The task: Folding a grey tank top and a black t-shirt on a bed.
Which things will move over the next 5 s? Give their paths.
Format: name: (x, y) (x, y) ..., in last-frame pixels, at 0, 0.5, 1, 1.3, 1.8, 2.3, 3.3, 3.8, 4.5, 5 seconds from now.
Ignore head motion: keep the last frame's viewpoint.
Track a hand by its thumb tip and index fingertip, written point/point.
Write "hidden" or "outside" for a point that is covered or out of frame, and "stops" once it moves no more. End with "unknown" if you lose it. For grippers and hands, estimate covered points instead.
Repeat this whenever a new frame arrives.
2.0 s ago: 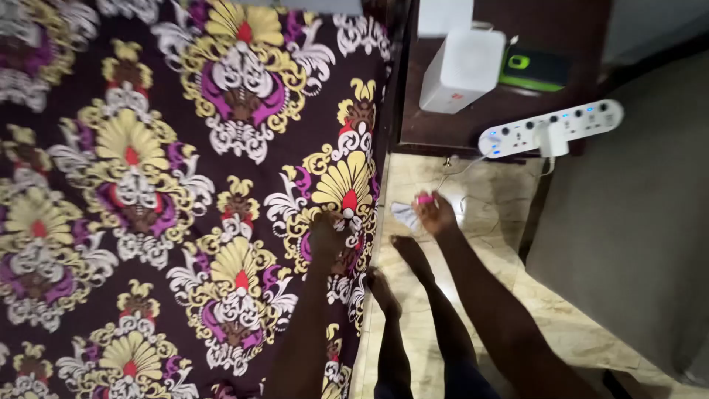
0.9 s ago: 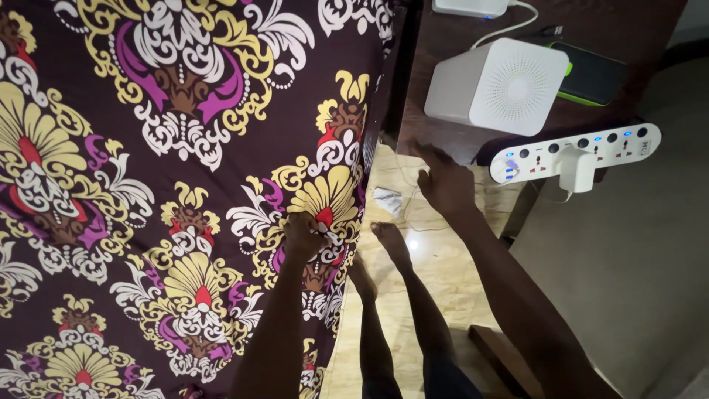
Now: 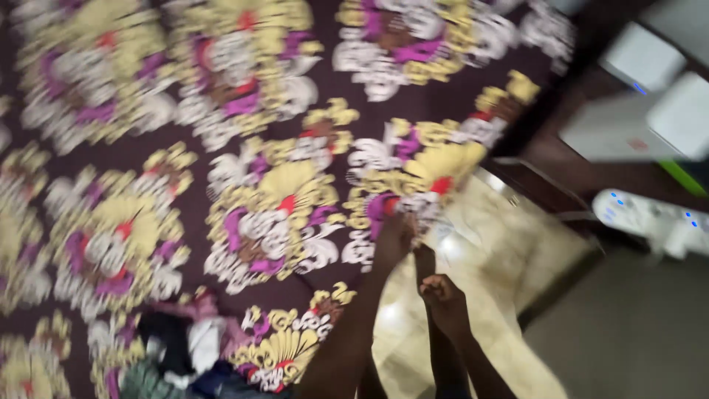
grey tank top: hidden (227, 387) outside outside outside outside outside outside outside outside
left hand: (408, 233)/(407, 229) outside (237, 395)/outside outside outside outside outside outside outside outside
right hand: (424, 286)/(426, 284) (346, 286)/(351, 283) outside/(290, 393) outside outside outside outside outside outside outside

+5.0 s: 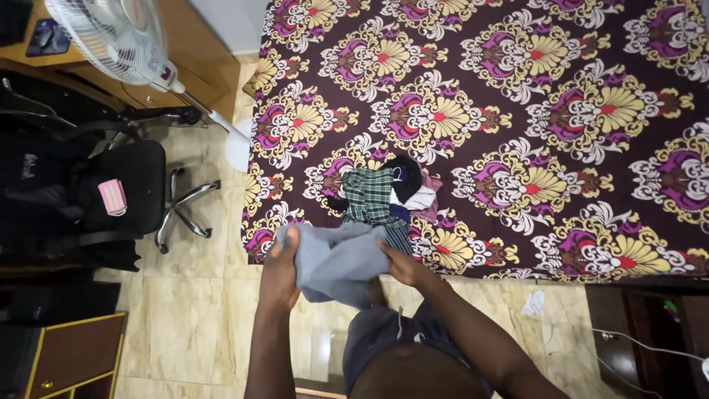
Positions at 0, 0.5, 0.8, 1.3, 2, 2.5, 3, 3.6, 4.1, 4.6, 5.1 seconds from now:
grey tank top: (338, 263) (385, 269) (418, 298) (444, 283) (439, 255) (460, 226) (473, 214) (489, 269) (480, 281) (501, 274) (507, 232)
left hand: (290, 230)/(305, 229) (310, 255)/(322, 257) (352, 274)/(358, 277) (381, 267)/(382, 269) (452, 201)/(451, 211) (519, 188)/(511, 174) (529, 182)/(535, 155) (509, 223)/(502, 209) (410, 255)/(428, 263) (419, 258)/(422, 263) (446, 217)/(443, 231)
right hand: (379, 241)/(366, 247) (465, 268)/(459, 264) (513, 311)/(505, 309) (529, 304)/(513, 300) (416, 335)/(422, 323) (526, 228)/(536, 194) (578, 223)/(516, 212) (601, 227)/(569, 216) (599, 272)/(583, 275) (600, 274)/(587, 274) (587, 219)/(591, 218)

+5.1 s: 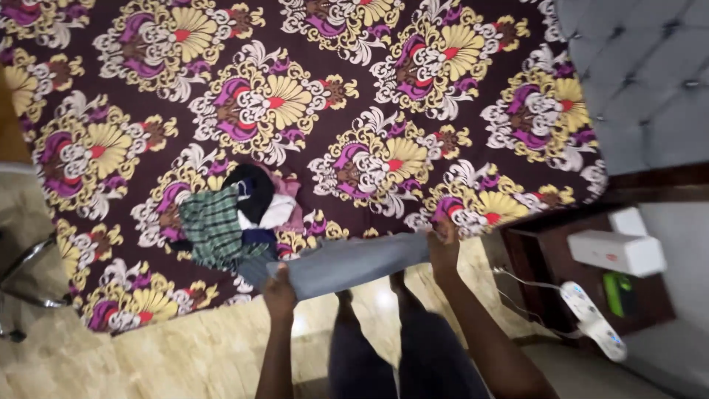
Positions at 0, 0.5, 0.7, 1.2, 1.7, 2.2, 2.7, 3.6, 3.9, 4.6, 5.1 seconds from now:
grey tank top: (354, 264) (378, 208) (378, 211) (376, 216) (372, 206) (367, 222) (362, 137) (370, 163) (373, 190) (368, 181) (367, 161)
left hand: (286, 264)/(292, 276) (327, 207)/(329, 218) (326, 208)/(329, 218) (324, 206)/(327, 212) (322, 204)/(325, 214) (303, 226)/(307, 231) (281, 113)/(282, 127) (321, 203)/(318, 209) (317, 232)/(311, 239) (311, 142)/(309, 148) (308, 134)/(296, 133)
right hand: (429, 227)/(435, 221) (398, 137)/(407, 131) (396, 137)/(404, 134) (479, 247)/(479, 246) (404, 161)/(409, 161) (427, 209)/(416, 206) (452, 109)/(453, 109) (424, 194)/(432, 193) (433, 223)/(443, 224) (407, 141)/(420, 144) (406, 119)/(414, 112)

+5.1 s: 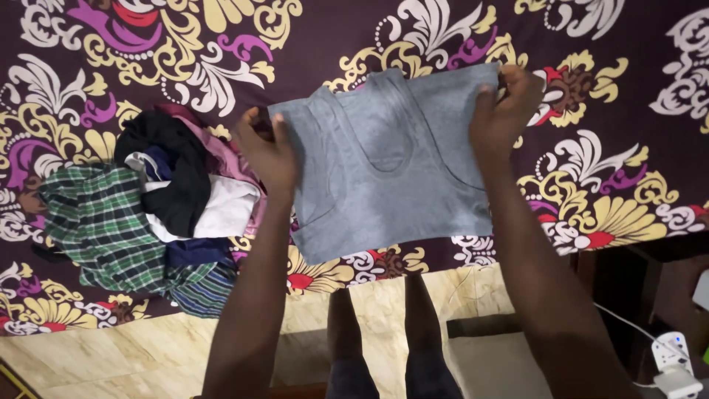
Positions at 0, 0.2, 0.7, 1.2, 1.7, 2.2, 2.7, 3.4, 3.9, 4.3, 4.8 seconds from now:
grey tank top: (391, 168) (387, 162) (383, 182) (397, 219) (395, 223) (386, 192) (385, 183) (386, 184) (396, 181) (392, 188) (390, 189)
left hand: (279, 115)/(255, 110) (302, 113)/(293, 113) (300, 113)/(305, 114) (337, 340)/(355, 322) (337, 371)/(344, 358) (330, 154)/(319, 141) (325, 133)/(325, 131) (327, 119)/(313, 111) (307, 251)/(300, 249) (324, 284)/(315, 276) (320, 272)/(300, 252)
right hand: (482, 83)/(505, 71) (435, 71)/(432, 66) (403, 96)/(412, 94) (495, 382)/(509, 359) (471, 380)/(481, 377) (419, 139)/(428, 127) (421, 113)/(419, 101) (417, 100)/(428, 91) (507, 228)/(510, 222) (487, 256)/(490, 254) (491, 248)/(492, 253)

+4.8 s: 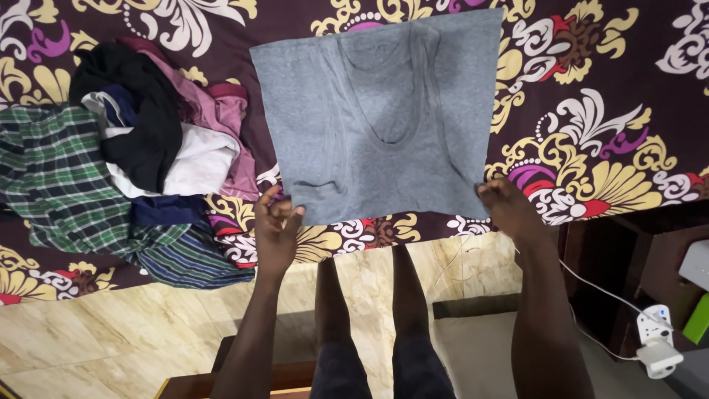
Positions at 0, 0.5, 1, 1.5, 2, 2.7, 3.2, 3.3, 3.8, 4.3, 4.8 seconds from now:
grey tank top: (379, 124) (379, 123) (376, 123) (374, 121) (374, 118) (383, 113) (380, 109) (379, 110) (376, 114) stops
left hand: (302, 208)/(280, 189) (303, 210)/(285, 191) (298, 206)/(282, 192) (296, 205)/(281, 193) (294, 196)/(276, 180) (301, 182)/(282, 162) (335, 177)/(324, 173) (327, 173)/(317, 172) (336, 178)/(318, 168) (313, 186)/(304, 183) (315, 173)/(307, 176)
right hand: (480, 190)/(480, 197) (487, 195)/(494, 187) (476, 186)/(483, 180) (487, 179)/(500, 174) (477, 171)/(499, 154) (478, 164)/(489, 152) (452, 149)/(463, 134) (451, 149)/(460, 135) (435, 146)/(441, 139) (423, 154)/(437, 144) (427, 152)/(436, 140)

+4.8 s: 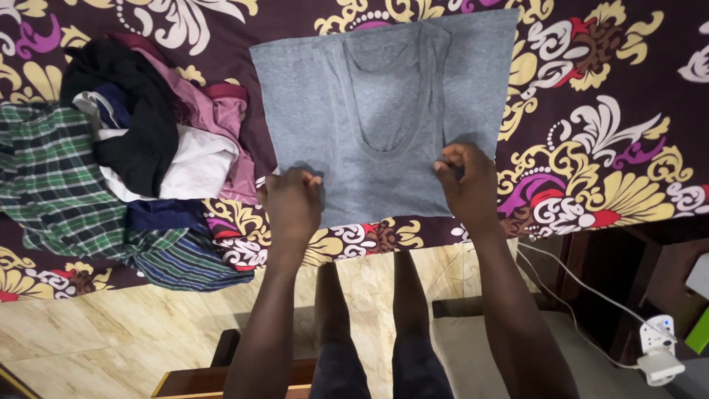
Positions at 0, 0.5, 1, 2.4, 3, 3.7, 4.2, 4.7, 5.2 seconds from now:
grey tank top: (383, 124) (382, 126) (383, 125) (379, 122) (379, 119) (383, 108) (376, 111) (383, 112) (377, 114)
left hand: (321, 179)/(313, 182) (316, 195)/(306, 184) (359, 175)/(347, 155) (431, 112)/(402, 99) (442, 61)/(430, 59) (419, 35)/(418, 32) (408, 45)/(397, 32) (416, 23)/(422, 15) (409, 18)/(403, 6)
right hand: (437, 164)/(447, 153) (447, 167)/(454, 162) (430, 175)/(447, 170) (430, 178)/(443, 175) (440, 167)/(448, 167) (450, 158)/(457, 155) (441, 160)/(452, 161) (446, 167)/(460, 163) (451, 195)/(467, 195)

